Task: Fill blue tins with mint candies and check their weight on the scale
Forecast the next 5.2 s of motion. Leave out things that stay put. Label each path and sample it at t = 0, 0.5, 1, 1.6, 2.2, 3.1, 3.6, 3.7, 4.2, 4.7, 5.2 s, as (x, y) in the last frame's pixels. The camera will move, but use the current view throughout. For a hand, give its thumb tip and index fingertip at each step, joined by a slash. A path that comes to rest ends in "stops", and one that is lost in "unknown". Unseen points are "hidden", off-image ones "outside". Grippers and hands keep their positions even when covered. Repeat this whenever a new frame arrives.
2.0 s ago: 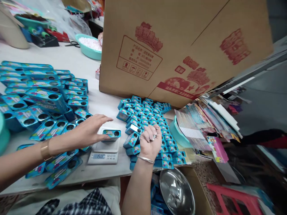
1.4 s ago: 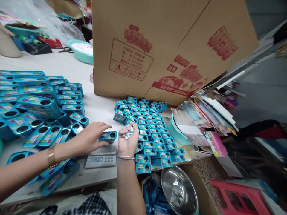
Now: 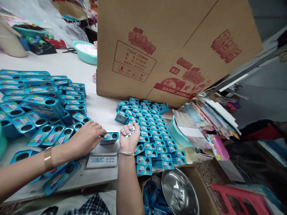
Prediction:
blue candy tin: (109, 138) (109, 138) (109, 138) (109, 138) (111, 137) (108, 96) stops
blue candy tin: (122, 106) (122, 106) (122, 106) (122, 106) (122, 106) (122, 106) (123, 103) (120, 101) (112, 137) stops
handful of mint candies: (130, 131) (132, 132) (130, 131) (135, 133) (141, 136) (143, 137) (146, 139) (149, 141) (143, 142) (139, 139) (135, 132)
left hand: (105, 137)/(106, 137) (114, 135)/(114, 138) (125, 136)/(125, 137) (120, 133)/(117, 134) (114, 140)/(119, 135) (109, 96)/(110, 93) (125, 105)/(123, 101) (123, 100)/(120, 98) (110, 139)/(113, 134) (102, 138)/(108, 118) (107, 141)/(115, 126)
right hand: (136, 122)/(134, 125) (137, 123)/(135, 126) (136, 123)/(133, 125) (141, 126)/(139, 128) (147, 129)/(145, 130) (148, 129)/(147, 132) (151, 130)/(149, 133) (154, 133)/(152, 136) (147, 134)/(146, 137) (143, 131)/(143, 133) (140, 125)/(138, 126)

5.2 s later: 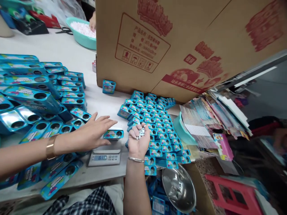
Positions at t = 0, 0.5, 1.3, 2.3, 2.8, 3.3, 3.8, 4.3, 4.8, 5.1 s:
blue candy tin: (113, 135) (118, 126) (126, 120) (113, 139) (113, 139) (114, 138) (120, 123) (121, 122) (123, 123) (121, 121)
handful of mint candies: (141, 133) (136, 134) (130, 126) (140, 135) (140, 133) (137, 133) (136, 134) (129, 131) stops
left hand: (109, 141)/(117, 123) (116, 130)/(118, 123) (124, 123)/(131, 120) (108, 143)/(116, 116) (107, 142)/(115, 120) (113, 143)/(121, 126) (118, 129)/(124, 119) (117, 125)/(121, 119) (120, 126)/(125, 118) (119, 126)/(122, 118)
right hand: (146, 125)/(144, 126) (142, 128)/(141, 128) (136, 119)/(134, 120) (146, 126)/(145, 128) (144, 124)/(143, 126) (142, 124)/(141, 125) (142, 127)/(141, 127) (135, 124)/(134, 125) (136, 125)/(136, 125) (136, 125)/(137, 126)

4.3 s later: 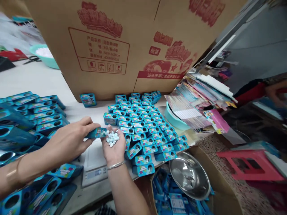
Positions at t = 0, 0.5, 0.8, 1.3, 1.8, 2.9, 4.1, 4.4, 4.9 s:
blue candy tin: (96, 133) (94, 134) (94, 133) (97, 148) (87, 153) (88, 112) (84, 105) stops
blue candy tin: (111, 119) (111, 119) (111, 119) (111, 119) (111, 119) (111, 119) (99, 149) (96, 150) (96, 150)
handful of mint candies: (113, 139) (114, 139) (114, 139) (130, 137) (129, 138) (129, 139) (131, 145) (129, 144) (124, 138)
left hand: (92, 137)/(98, 130) (93, 138)/(100, 128) (95, 137)/(99, 128) (94, 152)/(97, 144) (82, 156)/(65, 120) (87, 115)/(89, 110) (98, 154)/(99, 145) (92, 156)/(82, 124) (94, 157)/(95, 132)
right hand: (117, 130)/(116, 131) (119, 130)/(118, 130) (119, 130)/(118, 131) (134, 130)/(134, 129) (132, 129)/(132, 129) (133, 128)/(133, 129) (135, 134)/(135, 136) (132, 133)/(132, 135) (127, 128)/(126, 130)

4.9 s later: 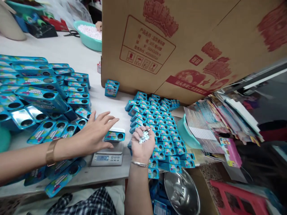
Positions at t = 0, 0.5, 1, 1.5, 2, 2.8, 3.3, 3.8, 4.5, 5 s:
blue candy tin: (115, 136) (118, 137) (117, 137) (116, 136) (116, 136) (116, 136) (116, 136) (116, 136) (114, 89) (108, 93)
handful of mint candies: (144, 137) (133, 133) (144, 134) (152, 139) (147, 138) (148, 136) (140, 136) (148, 138) (154, 141) (162, 147)
left hand: (113, 143)/(120, 120) (120, 141)/(124, 132) (120, 143)/(123, 129) (109, 141)/(111, 123) (110, 136)/(114, 129) (127, 134)/(127, 135) (142, 135)/(142, 135) (123, 141)/(128, 122) (120, 95)/(122, 85) (127, 102)/(129, 98)
right hand: (149, 128)/(148, 129) (142, 124)/(139, 126) (146, 126)/(148, 130) (155, 131)/(156, 135) (151, 129)/(150, 132) (152, 127)/(151, 131) (142, 126)/(143, 128) (154, 130)/(154, 132) (160, 133)/(159, 135) (167, 139)/(167, 141)

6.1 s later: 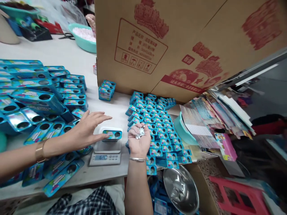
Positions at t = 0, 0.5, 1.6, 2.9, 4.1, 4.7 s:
blue candy tin: (112, 136) (113, 135) (130, 125) (110, 136) (112, 135) hidden
handful of mint candies: (140, 133) (136, 130) (131, 126) (137, 131) (130, 130) (129, 129)
left hand: (108, 135)/(111, 119) (114, 141)/(120, 127) (125, 119)/(133, 123) (104, 143)/(106, 116) (112, 140)/(117, 128) (123, 135)/(125, 135)
right hand: (145, 125)/(144, 126) (140, 120)/(138, 123) (134, 119)/(134, 119) (140, 123)/(139, 125) (136, 120)/(134, 123) (135, 121)/(133, 123)

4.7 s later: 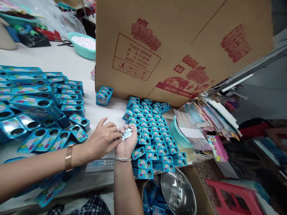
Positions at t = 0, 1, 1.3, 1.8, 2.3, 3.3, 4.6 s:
blue candy tin: hidden (111, 140) (111, 140) (111, 140) (111, 140) (111, 140) (105, 99)
handful of mint candies: (127, 133) (138, 135) (142, 138) (142, 139) (136, 138) (146, 145) (151, 144)
left hand: (121, 139)/(123, 139) (116, 137)/(117, 138) (109, 121)/(106, 122) (97, 138)/(100, 133) (109, 137)/(110, 138) (110, 139)/(114, 129) (108, 103)/(112, 93)
right hand: (133, 125)/(131, 127) (142, 128)/(142, 130) (145, 130)/(147, 133) (145, 131)/(146, 134) (140, 129)/(140, 132) (151, 136)/(152, 139) (156, 136)/(156, 138)

